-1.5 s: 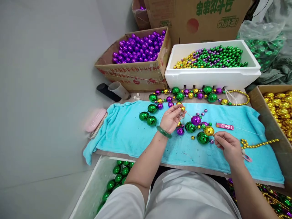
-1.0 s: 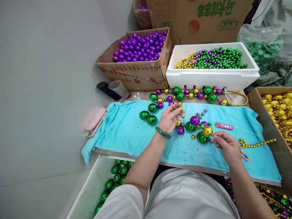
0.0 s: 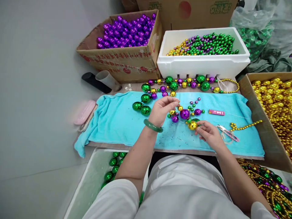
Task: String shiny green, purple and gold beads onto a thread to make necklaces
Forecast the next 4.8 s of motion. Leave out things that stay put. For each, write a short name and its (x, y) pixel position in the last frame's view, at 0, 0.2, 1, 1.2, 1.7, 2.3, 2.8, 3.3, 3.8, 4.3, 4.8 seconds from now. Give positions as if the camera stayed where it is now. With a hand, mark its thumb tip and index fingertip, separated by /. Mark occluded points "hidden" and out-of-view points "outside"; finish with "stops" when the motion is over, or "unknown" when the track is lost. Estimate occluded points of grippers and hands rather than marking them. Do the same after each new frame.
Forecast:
long beading needle: (182, 109) (175, 110) (193, 85) (188, 84) (206, 77) (221, 76) (253, 97) (228, 94) (216, 92) (202, 103) (192, 111)
multicolored bead necklace on thread: (180, 82) (180, 82) (173, 102) (174, 103) (172, 103) (177, 112) (176, 113) (167, 104) stops
medium gold bead: (193, 125) (185, 131) (179, 134) (176, 134) (175, 130) (175, 127) (172, 124) (169, 121) (166, 118) (163, 118) (160, 117)
medium purple bead: (185, 114) (182, 123) (182, 125) (182, 124) (183, 122) (183, 120) (183, 126) (170, 117) (181, 128) (174, 117) (171, 119)
small gold bead: (180, 108) (180, 119) (183, 117) (184, 116) (180, 118) (177, 120) stops
left hand: (179, 104)/(177, 103) (176, 102)/(174, 103) (192, 121)/(189, 119) (192, 120)/(189, 120) (185, 126)/(187, 122) (179, 135)/(175, 120) (180, 128)/(180, 126) (160, 115)/(163, 112) (179, 131)/(182, 123) (175, 120)/(175, 116) (153, 111)/(147, 105)
right hand: (196, 128)/(195, 125) (194, 129)/(192, 127) (183, 111)/(183, 112) (186, 107)/(184, 105) (207, 108)/(205, 107) (222, 111)/(220, 112) (245, 110)/(239, 111) (233, 126)/(230, 125) (216, 128)/(212, 127) unknown

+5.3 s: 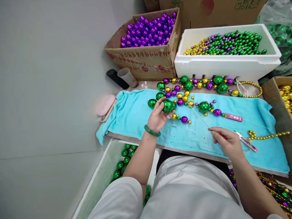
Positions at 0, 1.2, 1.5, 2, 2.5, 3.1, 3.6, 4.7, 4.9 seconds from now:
long beading needle: (201, 118) (202, 125) (204, 126) (207, 127) (200, 121) (225, 106) (222, 109) (207, 111) (208, 112)
large green bead: (168, 106) (189, 116) (192, 116) (199, 119) (208, 124) (232, 121) (231, 119) (218, 121) (218, 121)
small purple bead: hidden hidden hidden hidden hidden hidden (215, 90) (202, 98) (205, 103)
left hand: (164, 104)/(165, 99) (187, 117)/(189, 108) (193, 119)/(196, 107) (200, 124)/(203, 110) (204, 116)/(209, 117) (205, 96)/(205, 97) (214, 90)/(216, 89) (202, 101)/(200, 92) (207, 107)/(203, 91)
right hand: (213, 133)/(209, 131) (215, 134)/(210, 133) (213, 133)/(209, 132) (213, 132)/(210, 132) (212, 130)/(212, 132) (236, 127)/(235, 128) (235, 126)/(234, 128) (225, 129)/(224, 130) (224, 128)/(223, 130)

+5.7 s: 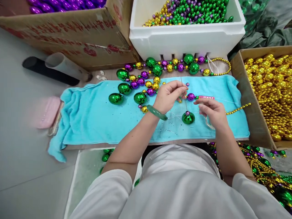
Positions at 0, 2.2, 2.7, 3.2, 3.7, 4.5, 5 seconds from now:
long beading needle: (184, 96) hidden (207, 86) (178, 103) (179, 105) (184, 108) (192, 96)
large green bead: (188, 119) (147, 117) stops
small purple bead: (188, 113) (161, 116) stops
medium gold bead: (149, 84) (149, 84) (144, 78) (149, 85) (157, 89) (170, 97) (198, 104)
left hand: (187, 88)/(187, 91) (147, 92)/(148, 89) (146, 83)/(149, 78) (146, 83)/(154, 85) (153, 87)/(158, 85) (167, 97)/(171, 92) (181, 111)/(183, 107)

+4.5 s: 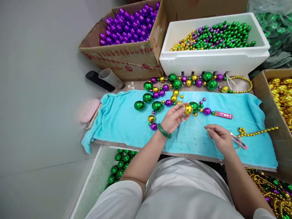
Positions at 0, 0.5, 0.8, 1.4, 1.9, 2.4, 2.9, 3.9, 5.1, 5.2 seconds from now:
long beading needle: (199, 121) (208, 110) (220, 101) (226, 101) (211, 110) (205, 108) (202, 107) (212, 107) (193, 112) (193, 112)
medium gold bead: (188, 109) (214, 119) (226, 115) (231, 115) (220, 118) (215, 118) (213, 118) (218, 118) (206, 123) (206, 124)
small green bead: hidden hidden hidden hidden (197, 89) (196, 91) (190, 91) (214, 112) (199, 117) (199, 117)
medium purple bead: (162, 92) (162, 92) (162, 92) (162, 92) (162, 92) (162, 92) (162, 92) (162, 92) (179, 93) (180, 95)
left hand: (186, 109)/(189, 105) (196, 124)/(198, 120) (191, 115)/(193, 115) (199, 106)/(197, 105) (196, 89)/(199, 87) (196, 94)/(196, 87) (191, 94)/(191, 88) (191, 110)/(194, 103) (175, 91)/(178, 91) (177, 92)/(179, 93)
right hand: (207, 129)/(204, 129) (218, 127)/(217, 126) (228, 123)/(227, 123) (234, 122)/(232, 122) (224, 125)/(221, 125) (220, 126)/(218, 126) (218, 126)/(217, 125) (221, 124)/(220, 124) (211, 129)/(210, 130) (211, 129)/(210, 131)

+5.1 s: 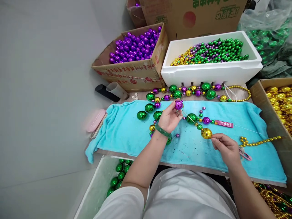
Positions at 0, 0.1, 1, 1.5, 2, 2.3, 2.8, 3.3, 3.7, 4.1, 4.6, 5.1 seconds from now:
long beading needle: (193, 122) (194, 122) (195, 121) (197, 121) (200, 122) (203, 112) (206, 112) (196, 118) (194, 117) (192, 119) (193, 117) (196, 118)
medium gold bead: (206, 133) (206, 134) (208, 133) (208, 132) (209, 132) (215, 128) (218, 129) (213, 133) (212, 133) (210, 133) (211, 133) (207, 133)
small green bead: (200, 127) (199, 127) (201, 127) (202, 126) (203, 125) (212, 122) (214, 123) (207, 127) (205, 127) (203, 127) stops
medium purple bead: (179, 105) (180, 106) (182, 108) (190, 113) (193, 115) (206, 116) (208, 118) (200, 121) (198, 122) (196, 122) stops
small gold bead: (197, 125) (197, 125) (197, 125) (197, 125) (197, 125) (197, 125) (193, 118) (188, 110) (187, 109) (186, 110) (185, 110) (192, 114)
left hand: (176, 103)/(178, 102) (178, 103)/(179, 104) (180, 106)/(180, 107) (193, 116)/(188, 108) (198, 121)/(191, 110) (197, 119)/(198, 118) (197, 128)/(196, 125) (186, 110)/(189, 107) (186, 110)/(187, 107) (185, 111)/(186, 108) (184, 111)/(185, 108) (192, 113)/(191, 112)
right hand: (212, 139)/(211, 140) (212, 140)/(212, 141) (214, 139)/(213, 140) (214, 137)/(213, 138) (213, 136)/(212, 137) (219, 134)/(219, 135) (223, 135)/(222, 136) (219, 139)/(218, 139) (217, 138)/(216, 139) (216, 138)/(215, 138) (216, 138)/(215, 139) (210, 138)/(211, 135)

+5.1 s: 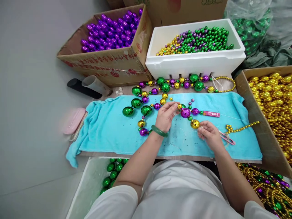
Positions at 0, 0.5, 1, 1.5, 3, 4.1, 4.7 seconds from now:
long beading needle: (183, 110) (184, 108) (190, 93) (187, 95) (252, 109) (235, 97) (237, 91)
medium purple bead: (144, 132) (144, 132) (144, 132) (144, 132) (144, 132) (124, 128) (127, 128)
medium gold bead: (195, 124) (185, 133) (183, 135) (165, 128) stops
small green bead: (190, 119) (185, 129) hidden hidden (171, 127) stops
medium purple bead: (186, 113) (185, 123) (188, 127) stops
small gold bead: (180, 106) (184, 119) (187, 128) hidden (183, 127) stops
left hand: (179, 106)/(178, 104) (186, 107)/(185, 109) (192, 95)/(191, 98) (196, 122)/(197, 123) (152, 135)/(153, 135) (146, 130)/(147, 131) (193, 141)/(197, 132)
right hand: (198, 128)/(199, 126) (198, 124)/(196, 122) (188, 120)/(189, 120) (192, 116)/(193, 115) (249, 118)/(250, 119) (231, 115)/(232, 117) (231, 116)/(232, 116)

